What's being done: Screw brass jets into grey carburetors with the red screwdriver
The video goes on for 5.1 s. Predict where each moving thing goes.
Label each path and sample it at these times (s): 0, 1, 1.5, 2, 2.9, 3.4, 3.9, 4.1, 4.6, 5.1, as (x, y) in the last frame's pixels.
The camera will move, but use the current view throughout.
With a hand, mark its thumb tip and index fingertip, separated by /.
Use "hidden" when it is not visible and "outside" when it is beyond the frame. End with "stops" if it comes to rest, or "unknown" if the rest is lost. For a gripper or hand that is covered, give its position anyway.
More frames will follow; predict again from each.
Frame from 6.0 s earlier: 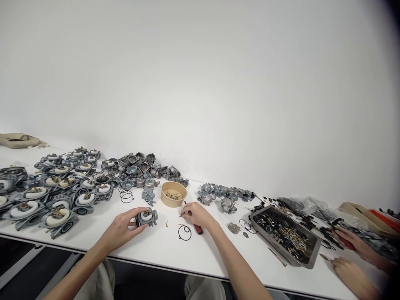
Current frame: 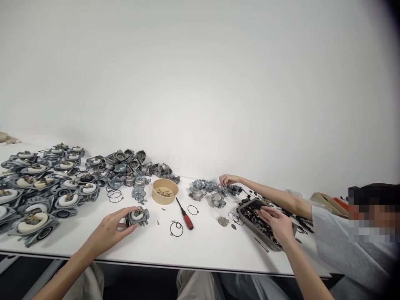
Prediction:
grey metal float bowl cover: hidden hidden hidden hidden (127, 175) (151, 174) (147, 175) (141, 179) (149, 188) (152, 180)
left hand: (136, 224)/(139, 209) (135, 226)/(138, 210) (133, 232)/(136, 211) (129, 228)/(136, 209) (133, 227)/(138, 209) (133, 226)/(137, 209) (133, 227)/(136, 207) (122, 200)/(122, 190) (131, 171)/(133, 173) (140, 179)/(141, 176)
right hand: (262, 209)/(263, 209) (160, 212)/(160, 210) (179, 198)/(179, 199) (181, 195)/(181, 197) (127, 182)/(127, 172) (149, 178)/(149, 172) (143, 173)/(145, 173) (139, 172)/(140, 176) (149, 182)/(148, 183) (158, 177)/(156, 179)

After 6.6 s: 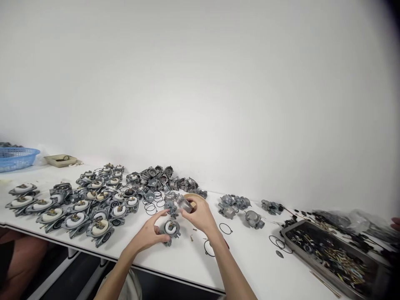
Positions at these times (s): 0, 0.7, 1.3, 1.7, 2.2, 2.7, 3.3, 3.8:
grey metal float bowl cover: hidden (182, 211) (177, 214) (171, 224) stops
small metal screw: (194, 229) hidden hidden hidden hidden (195, 229) (182, 225) (182, 225)
left hand: (171, 240)/(170, 213) (168, 231)/(168, 223) (167, 230)/(167, 223) (168, 238)/(163, 219) (167, 236)/(166, 213) (167, 237)/(167, 214) (172, 239)/(173, 221) (176, 234)/(175, 221)

